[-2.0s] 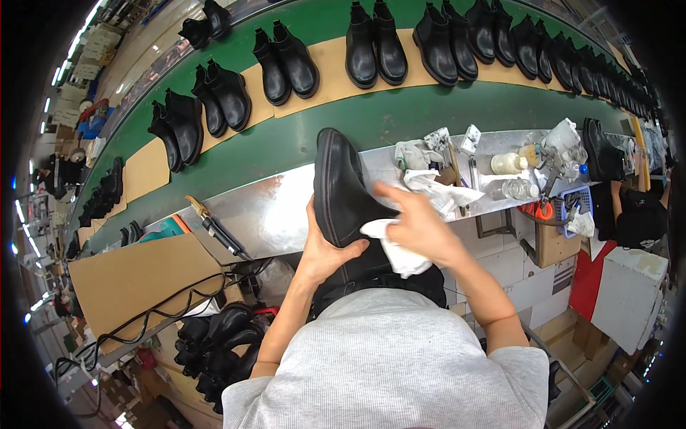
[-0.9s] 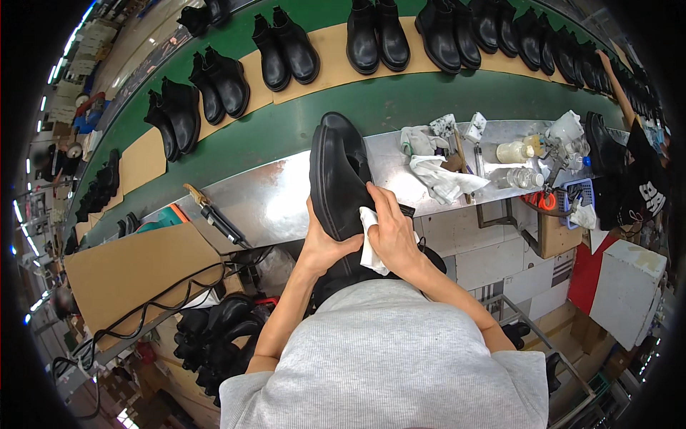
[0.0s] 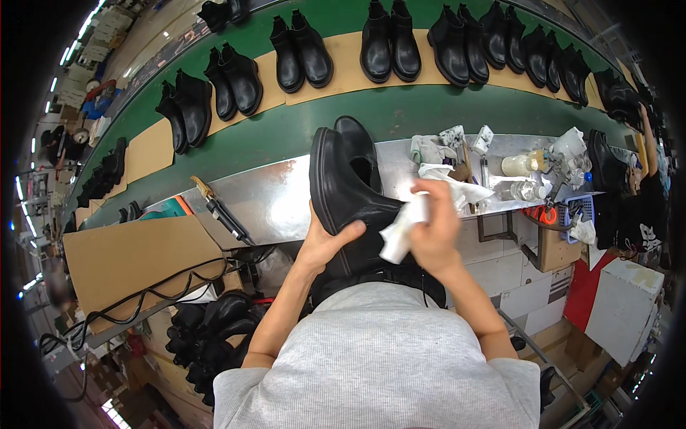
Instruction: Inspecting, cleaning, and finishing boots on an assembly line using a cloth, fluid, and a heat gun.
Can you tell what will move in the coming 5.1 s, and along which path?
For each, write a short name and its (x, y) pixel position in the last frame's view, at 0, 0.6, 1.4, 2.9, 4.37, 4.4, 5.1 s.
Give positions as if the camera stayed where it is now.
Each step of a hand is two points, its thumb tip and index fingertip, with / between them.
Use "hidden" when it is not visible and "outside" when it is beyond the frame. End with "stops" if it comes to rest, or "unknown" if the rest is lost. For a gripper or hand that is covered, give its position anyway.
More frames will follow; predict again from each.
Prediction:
black ankle boot: (345, 193) (311, 201) (285, 188) (288, 126) (283, 144) (282, 145) (297, 133)
black ankle boot: (359, 150) (359, 150) (350, 173) (324, 114) (342, 156) stops
white cloth: (403, 227) (467, 181) (481, 130) (481, 130) (467, 139) (465, 140) (373, 165)
left hand: (359, 227)/(337, 193) (272, 207)/(301, 193) (255, 156)/(275, 165) (274, 150)/(290, 135) (279, 161)/(299, 154) (279, 161)/(299, 153) (286, 158)/(302, 146)
right hand: (419, 218)/(416, 182) (485, 159)/(490, 135) (344, 175)/(363, 161) (343, 108)/(317, 125) (480, 137)/(480, 135) (475, 138)/(473, 137) (372, 150)/(356, 123)

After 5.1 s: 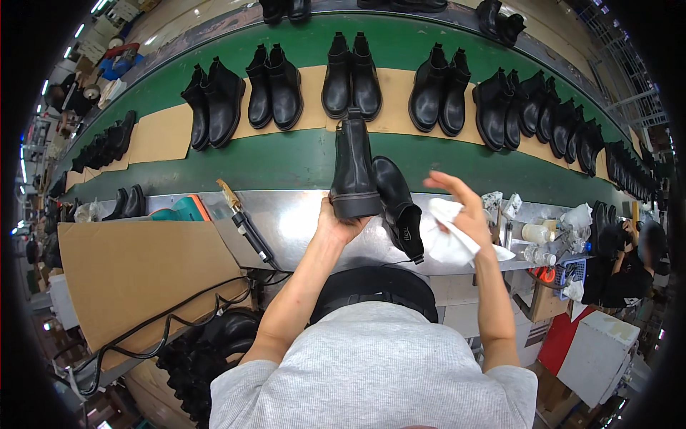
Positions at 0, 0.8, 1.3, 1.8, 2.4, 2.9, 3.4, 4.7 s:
black ankle boot: (354, 169) (366, 180) (369, 182) (369, 180) (358, 172) (333, 218) (329, 217) (317, 204)
black ankle boot: (399, 206) (399, 206) (399, 206) (399, 206) (399, 206) (399, 206) (420, 204) (405, 254)
white cloth: (448, 234) (397, 222) (411, 225) (405, 219) (483, 215) (508, 227) stops
left hand: (337, 192)/(357, 184) (328, 195)/(364, 184) (337, 200)/(370, 191) (332, 197)/(368, 186) (338, 187)/(360, 181) (350, 200)/(308, 174) (334, 184)/(326, 171) (421, 173)/(412, 138)
right hand: (442, 215)/(431, 184) (383, 206)/(396, 184) (386, 210)/(395, 190) (386, 210)/(394, 185) (488, 199)/(481, 186) (398, 187)/(426, 165) (408, 185)/(404, 178) (420, 206)/(380, 197)

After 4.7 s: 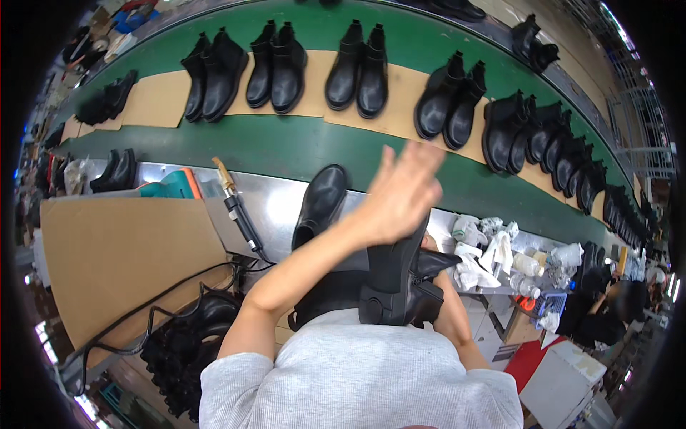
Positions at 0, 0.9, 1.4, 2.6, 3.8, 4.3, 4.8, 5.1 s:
black ankle boot: (320, 204) (166, 80) (143, 99) (158, 91) stops
black ankle boot: (402, 273) (204, 74) (160, 104) (177, 89) stops
black ankle boot: (223, 75) (223, 75) (223, 75) (354, 200) (350, 180) (360, 193) (342, 214) (374, 211)
black ankle boot: (196, 78) (196, 78) (196, 78) (407, 203) (390, 211) (422, 208) (431, 234) (426, 217)
left hand: (434, 195)/(431, 156) (178, 126)/(176, 117) (140, 103)/(132, 104) (358, 248)/(354, 247) (349, 198)/(368, 199) (331, 191)/(357, 187) (335, 194)/(357, 202) (366, 235)/(353, 190)
right hand: (426, 228)/(385, 207) (409, 207)/(406, 228) (417, 247)/(416, 258) (373, 228)/(377, 203) (438, 204)/(416, 200) (431, 206)/(426, 198) (451, 193)/(418, 199) (449, 194)/(449, 199)

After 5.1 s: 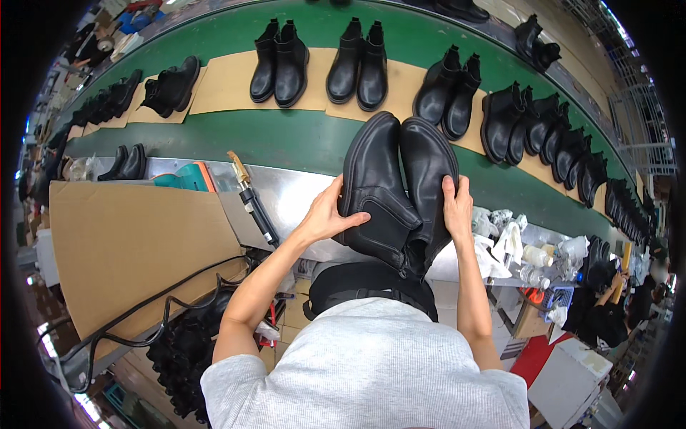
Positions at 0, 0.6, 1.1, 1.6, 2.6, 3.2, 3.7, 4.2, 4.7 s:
black ankle boot: (375, 193) (364, 135) (350, 211) (331, 211) (322, 229) (359, 149) (345, 191) (326, 179) (179, 50)
black ankle boot: (428, 188) (412, 153) (406, 209) (419, 212) (397, 212) (414, 159) (385, 193) (362, 188) (208, 77)
left hand: (368, 218)/(354, 175) (340, 144)/(352, 160) (338, 205)/(336, 216) (340, 174)/(313, 155) (330, 194)/(341, 191) (336, 153)/(337, 155) (328, 181)/(327, 177) (345, 216)/(332, 223) (186, 77)/(177, 82)
right hand: (449, 177)/(449, 184) (429, 150)/(406, 154) (423, 208)/(414, 210) (408, 189)/(424, 165) (420, 205)/(406, 214) (433, 159)/(417, 162) (403, 183)/(386, 186) (377, 201)/(377, 199) (412, 219)/(414, 239)

